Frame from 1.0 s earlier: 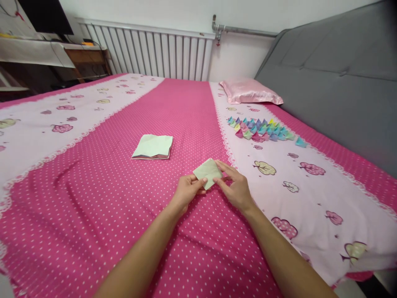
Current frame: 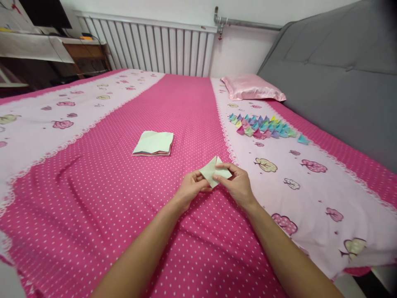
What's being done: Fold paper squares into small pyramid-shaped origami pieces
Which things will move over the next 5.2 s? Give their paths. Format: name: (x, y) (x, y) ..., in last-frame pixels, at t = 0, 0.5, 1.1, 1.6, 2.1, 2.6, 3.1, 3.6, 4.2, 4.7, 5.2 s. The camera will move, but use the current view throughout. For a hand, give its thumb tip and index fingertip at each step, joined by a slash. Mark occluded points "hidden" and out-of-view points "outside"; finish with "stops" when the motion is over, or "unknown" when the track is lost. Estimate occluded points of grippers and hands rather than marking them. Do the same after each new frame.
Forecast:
pale green folded origami paper: (215, 171) (212, 172) (210, 173) (206, 169) (206, 171) (206, 172) (205, 171) (203, 173) (201, 172) (202, 173) (210, 171)
left hand: (216, 181)/(217, 174) (211, 174)/(212, 179) (203, 168)/(210, 176) (213, 180)/(211, 175) (213, 179)/(213, 173) (214, 179)/(213, 174) (214, 179)/(211, 174) (212, 178)/(210, 178) (211, 175)/(207, 177) (209, 173)/(206, 175) (208, 172)/(206, 175)
right hand: (214, 175)/(215, 167) (215, 175)/(216, 160) (216, 172)/(217, 159) (215, 175)/(217, 162) (215, 177)/(211, 166) (215, 177)/(211, 170) (215, 176)/(210, 176) (214, 177)/(211, 178) (217, 174)/(215, 178) (216, 177)/(222, 174) (219, 173)/(219, 164)

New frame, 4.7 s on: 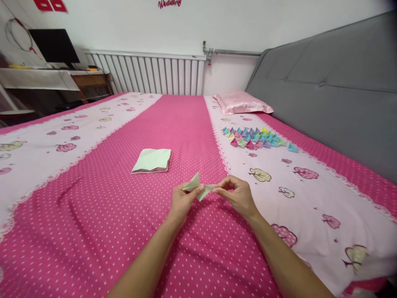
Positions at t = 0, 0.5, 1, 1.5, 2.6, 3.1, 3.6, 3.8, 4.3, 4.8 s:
pale green folded origami paper: (199, 187) (207, 185) (210, 194) (210, 193) (211, 193) (211, 196) (211, 193) (212, 192) (210, 195) (210, 196)
left hand: (206, 187)/(203, 189) (205, 187)/(204, 189) (207, 189)/(205, 187) (205, 187)/(209, 188) (209, 191)/(213, 188) (210, 193)/(213, 190) (207, 193)/(212, 193) (207, 193)/(211, 192) (208, 196)/(211, 196) (207, 197)/(210, 198)
right hand: (213, 191)/(218, 187) (215, 187)/(215, 178) (214, 190)/(208, 188) (220, 191)/(211, 192) (216, 189)/(213, 189) (214, 192)/(213, 194) (215, 193)/(213, 193) (217, 192)/(214, 192) (213, 195)/(211, 197) (213, 196)/(211, 198)

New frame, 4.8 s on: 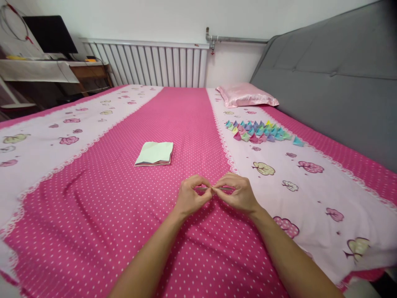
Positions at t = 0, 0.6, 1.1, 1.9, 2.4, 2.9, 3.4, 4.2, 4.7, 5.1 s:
pale green folded origami paper: (213, 188) (217, 178) (208, 176) (204, 177) (206, 177) (211, 182) (214, 188) (214, 185) (216, 189) (218, 185)
left hand: (210, 189)/(212, 190) (201, 181)/(201, 174) (208, 178)/(210, 178) (202, 173)/(203, 175) (203, 174)/(205, 177) (208, 178)/(210, 180) (213, 182)/(213, 187) (211, 180)/(213, 185) (213, 181)/(212, 180) (224, 190)/(226, 188)
right hand: (216, 188)/(213, 190) (223, 178)/(222, 179) (215, 179)/(213, 176) (215, 186)/(209, 178) (214, 186)/(209, 180) (218, 181)/(213, 177) (217, 179)/(216, 176) (217, 180)/(214, 172) (214, 183)/(210, 181) (219, 181)/(215, 178)

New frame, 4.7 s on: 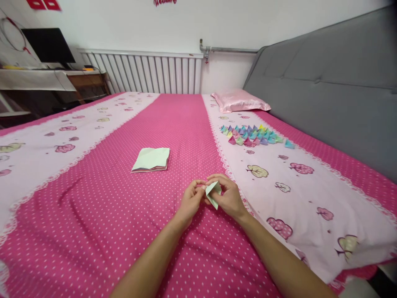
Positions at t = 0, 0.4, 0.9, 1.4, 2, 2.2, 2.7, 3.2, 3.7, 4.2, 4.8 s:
pale green folded origami paper: (212, 193) (214, 189) (205, 184) (208, 186) (213, 189) (212, 190) (208, 194) stops
left hand: (208, 185)/(208, 184) (219, 194)/(221, 192) (203, 187)/(208, 182) (215, 192)/(217, 190) (219, 197)/(216, 199) (218, 196)/(218, 197) (219, 196)/(218, 201) (218, 196)/(217, 196) (206, 191)/(208, 190) (207, 191)/(208, 191) (208, 195)/(206, 187)
right hand: (209, 188)/(206, 185) (215, 185)/(211, 182) (212, 187)/(203, 175) (209, 186)/(209, 175) (214, 179)/(216, 186) (212, 181)/(213, 186) (204, 192)/(209, 194) (208, 182)/(210, 191) (205, 182)/(206, 181) (214, 191)/(208, 189) (214, 193)/(208, 193)

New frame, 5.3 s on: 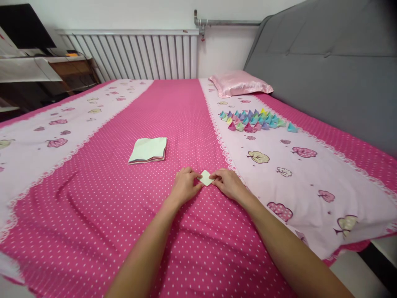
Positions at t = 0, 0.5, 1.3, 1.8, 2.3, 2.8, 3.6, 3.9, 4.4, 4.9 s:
left hand: (203, 182)/(202, 179) (200, 178)/(200, 179) (199, 175)/(196, 179) (203, 177)/(202, 174) (201, 174)/(201, 177) (199, 176)/(199, 181) stops
right hand: (214, 181)/(210, 179) (213, 177)/(209, 178) (207, 175)/(208, 180) (208, 178)/(207, 180) (206, 174)/(209, 180) (205, 174)/(210, 181) (205, 174)/(209, 180) (204, 174)/(208, 176) (208, 176)/(208, 174) (211, 178)/(208, 174)

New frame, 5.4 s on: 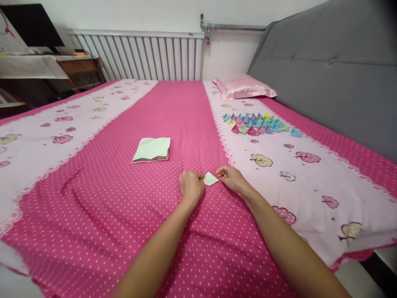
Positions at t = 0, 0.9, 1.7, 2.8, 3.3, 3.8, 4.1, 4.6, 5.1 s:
pale green folded origami paper: (210, 179) (210, 179) (212, 182) (212, 173) (213, 172) (211, 168) (211, 168) (212, 171) (212, 178)
left hand: (199, 178)/(204, 174) (207, 179)/(208, 179) (201, 182)/(206, 177) (207, 177)/(209, 170) (208, 177)/(210, 173) (210, 176)/(208, 172) (209, 174)/(205, 174) (210, 175)/(206, 167) (212, 177)/(209, 179)
right hand: (220, 177)/(215, 174) (212, 177)/(211, 177) (214, 175)/(215, 176) (211, 175)/(211, 171) (213, 174)/(212, 169) (213, 173)/(211, 173) (214, 172)/(211, 173) (211, 173)/(219, 166) (207, 182)/(209, 177)

